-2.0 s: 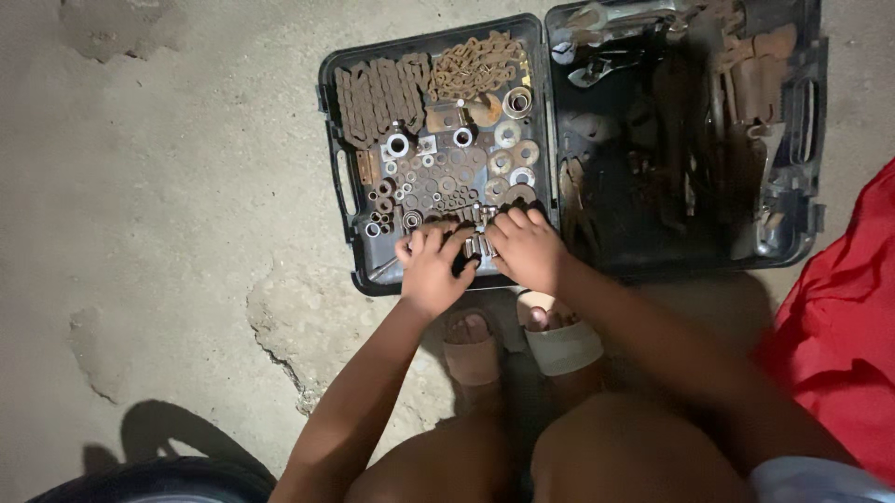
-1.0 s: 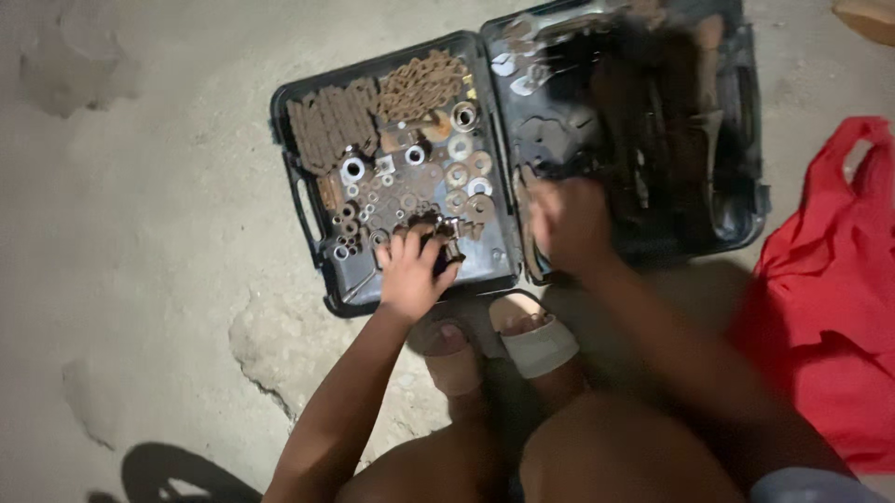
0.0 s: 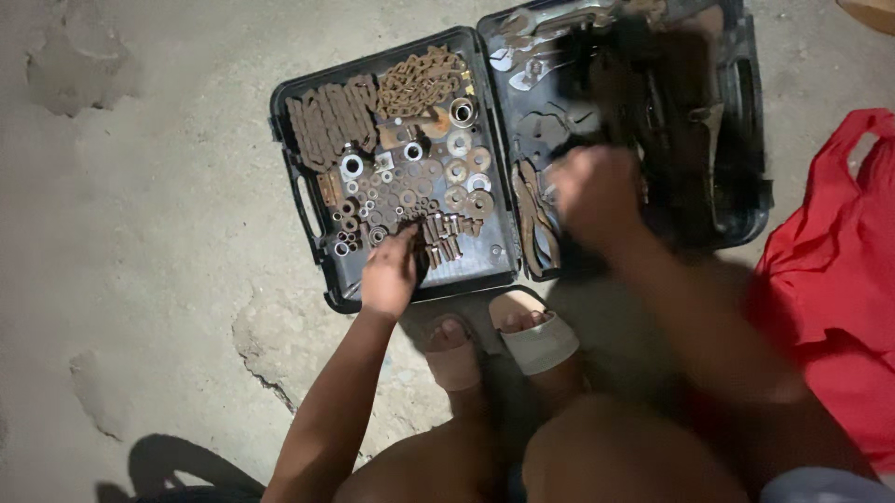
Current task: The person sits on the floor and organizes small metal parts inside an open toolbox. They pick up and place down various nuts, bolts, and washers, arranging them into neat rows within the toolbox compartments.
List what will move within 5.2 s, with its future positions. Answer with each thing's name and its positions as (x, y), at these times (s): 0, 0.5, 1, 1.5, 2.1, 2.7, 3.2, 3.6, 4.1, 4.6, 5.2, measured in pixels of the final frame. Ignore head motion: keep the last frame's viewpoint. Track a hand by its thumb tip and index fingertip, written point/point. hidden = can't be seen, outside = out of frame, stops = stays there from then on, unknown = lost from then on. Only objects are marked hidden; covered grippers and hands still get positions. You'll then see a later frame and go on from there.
short rusty bolt: (551, 190) (460, 232) (457, 241) (454, 243) (455, 245) hidden hidden hidden hidden hidden hidden
short steel bolt: hidden hidden hidden hidden hidden hidden hidden hidden (554, 172) (467, 241) (470, 245)
left hand: (408, 253)/(414, 230) (431, 257)/(429, 237) (447, 264)/(441, 242) (449, 265)/(443, 241) (452, 266)/(444, 239) (458, 265)/(445, 230) (468, 262)/(449, 226) (470, 256)/(445, 224) (450, 262)/(424, 232) (456, 275)/(433, 245) (458, 273)/(440, 235)
right hand: (562, 185)/(564, 189) (471, 248)/(469, 242) (476, 253)/(468, 244) (470, 250)/(466, 242) (466, 246)/(463, 241) (520, 205)/(519, 192) (611, 185)/(619, 169) (586, 157)/(598, 146) (548, 175)/(561, 169) (473, 241)/(477, 233) (475, 266)/(475, 236)

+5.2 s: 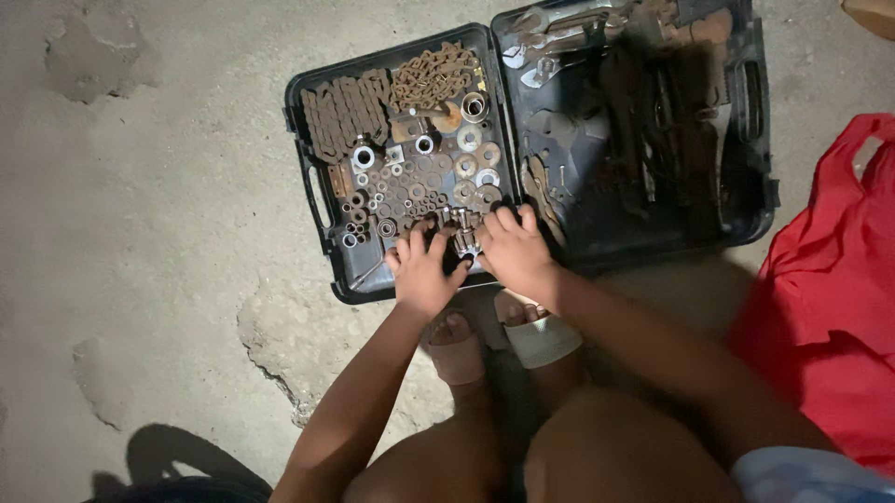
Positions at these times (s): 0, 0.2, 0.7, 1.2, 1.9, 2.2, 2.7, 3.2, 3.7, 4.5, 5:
rusty hex bolt: hidden hidden hidden hidden hidden hidden hidden (574, 187) (486, 230) (486, 235) (501, 239)
left hand: (466, 268)/(448, 230) (466, 269)/(448, 230) (470, 261)/(457, 225) (478, 257)/(466, 216) (471, 258)/(464, 225) (470, 258)/(463, 225) (471, 254)/(456, 219) (462, 259)/(448, 227) (468, 259)/(459, 225) (466, 252)/(462, 223) (467, 251)/(454, 223)
right hand: (482, 261)/(483, 231) (482, 251)/(485, 233) (493, 255)/(494, 229) (501, 246)/(500, 216) (490, 255)/(484, 232) (487, 249)/(485, 233) (586, 190)/(594, 180) (571, 190)/(573, 189) (493, 240)/(494, 236) (493, 241)/(496, 237) (571, 207)/(570, 190)

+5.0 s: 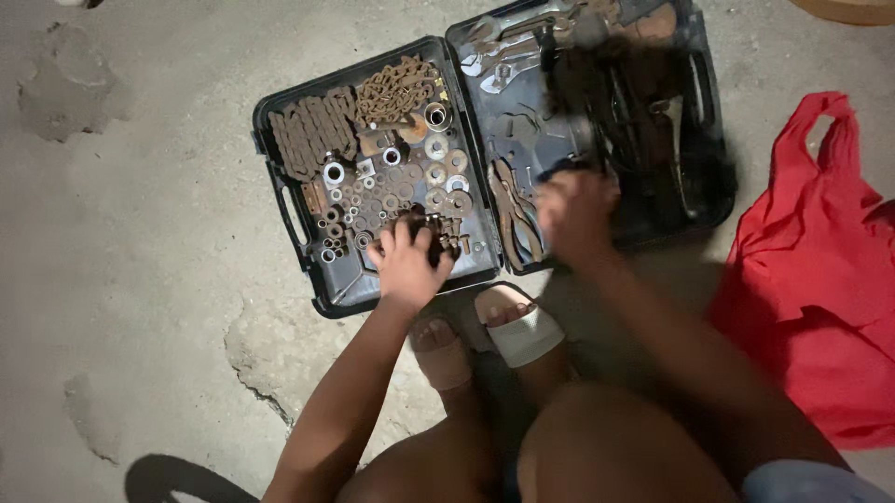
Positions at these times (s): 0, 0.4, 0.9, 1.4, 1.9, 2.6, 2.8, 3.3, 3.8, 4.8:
left hand: (444, 259)/(429, 232) (415, 250)/(407, 226) (469, 257)/(455, 227) (444, 260)/(427, 233) (438, 263)/(422, 234) (438, 265)/(421, 238) (437, 266)/(421, 240) (437, 270)/(420, 244) (355, 276)/(333, 258) (426, 278)/(407, 268)
right hand: (541, 207)/(537, 192) (576, 215)/(573, 198) (592, 199)/(598, 172) (584, 176)/(576, 154) (578, 173)/(578, 155) (590, 169)/(589, 161) (592, 171)/(589, 161) (583, 177)/(580, 157) (584, 174)/(580, 163) (418, 259)/(417, 249)

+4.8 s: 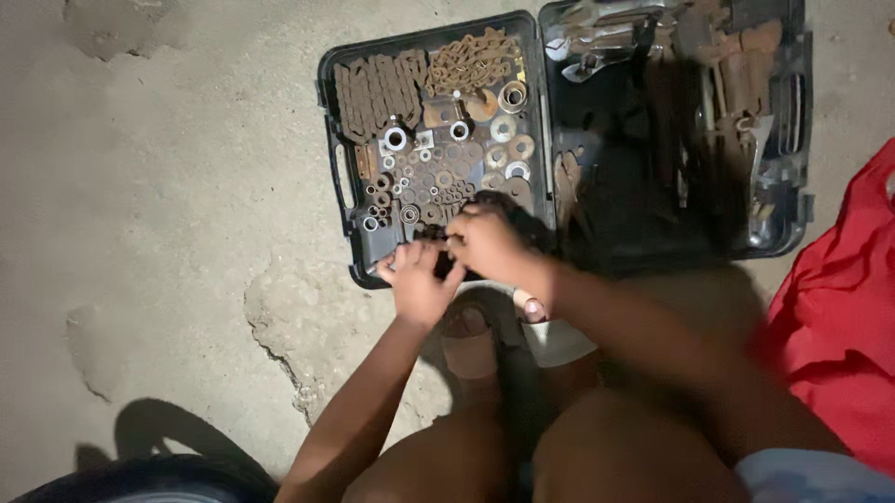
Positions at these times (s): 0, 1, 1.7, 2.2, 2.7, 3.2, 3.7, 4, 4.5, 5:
dark rusty bolt: (445, 245) (412, 244) (412, 239) (404, 240) (405, 240) hidden hidden hidden hidden hidden
left hand: (459, 262)/(440, 249) (418, 242)/(409, 241) (418, 238)/(405, 232) (407, 247)/(402, 234) (404, 261)/(408, 245) (418, 245)/(408, 237) (416, 242)/(400, 238) (418, 249)/(409, 237) (436, 235)/(414, 213) (473, 242)/(452, 217)
right hand: (454, 241)/(454, 231) (499, 237)/(499, 222) (505, 242)/(504, 225) (506, 243)/(504, 228) (507, 243)/(505, 227) (507, 242)/(505, 228) (508, 244)/(504, 226) (509, 239)/(505, 224) (552, 218)/(549, 204) (627, 184)/(641, 176)

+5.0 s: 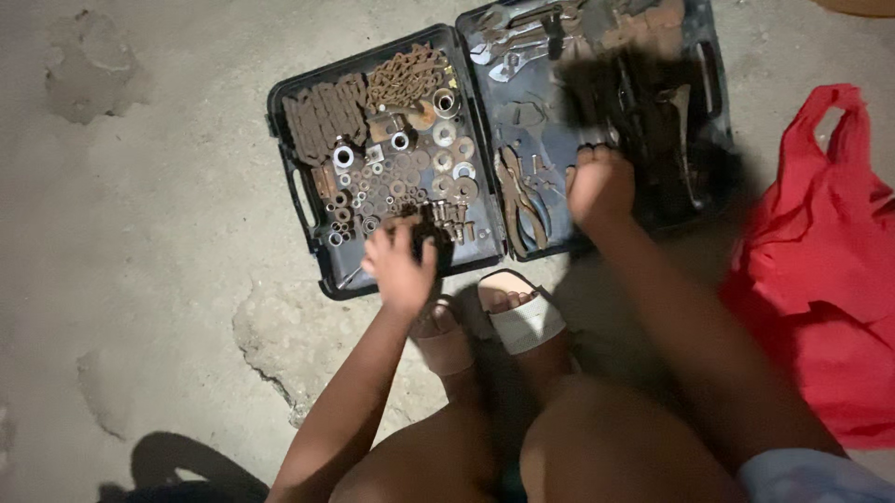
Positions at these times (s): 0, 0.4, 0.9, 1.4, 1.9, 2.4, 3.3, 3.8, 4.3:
small rusty bolt: hidden (482, 195) (475, 209) (472, 211) (471, 214) (470, 215) (468, 215) hidden hidden
small rusty screw: hidden hidden hidden hidden hidden hidden (514, 195) (467, 215) (477, 215)
left hand: (430, 245)/(408, 224) (413, 257)/(393, 235) (422, 256)/(409, 232) (429, 254)/(419, 231) (437, 261)/(440, 238) (462, 250)/(470, 230) (448, 251)/(434, 224) (442, 255)/(426, 230) (440, 258)/(428, 234)
right hand: (572, 171)/(583, 162) (487, 197)/(493, 190) (479, 214)/(474, 204) (483, 216)/(484, 202) (477, 213)/(477, 203) (555, 174)/(559, 161) (515, 202)/(516, 180) (478, 224)/(478, 212) (481, 221)/(484, 208)

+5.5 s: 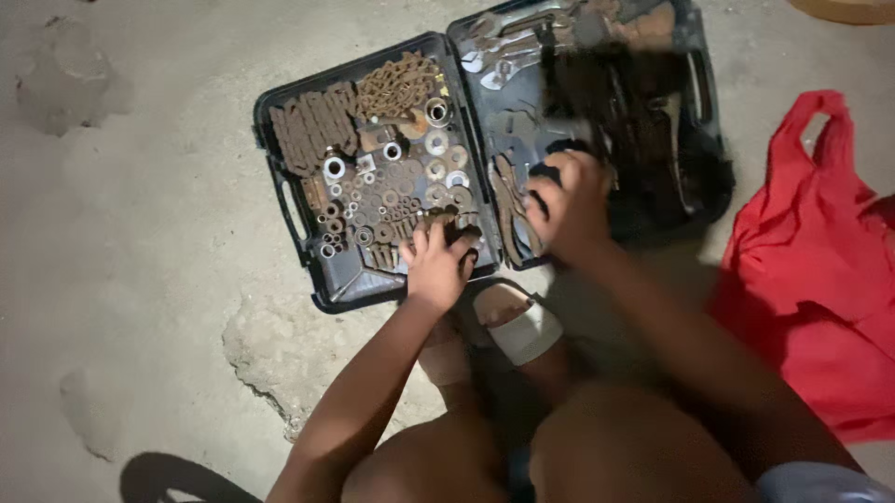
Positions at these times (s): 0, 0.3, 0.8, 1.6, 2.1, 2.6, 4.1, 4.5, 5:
thin silver screw: hidden (528, 175) (528, 175) (532, 166) (477, 240) (513, 217) (515, 208) hidden hidden
left hand: (470, 263)/(472, 240) (477, 262)/(475, 240) (480, 266)/(479, 246) (400, 254)/(391, 242) (419, 259)/(413, 244) (465, 257)/(466, 237) (473, 257)/(468, 233) (473, 250)/(475, 228) (468, 250)/(461, 230)
right hand: (532, 203)/(533, 186) (580, 206)/(583, 191) (544, 204)/(542, 192) (525, 172)/(539, 163) (475, 243)/(487, 237) (515, 219)/(512, 211) (520, 212)/(516, 202) (563, 197)/(564, 186) (546, 198)/(548, 189)

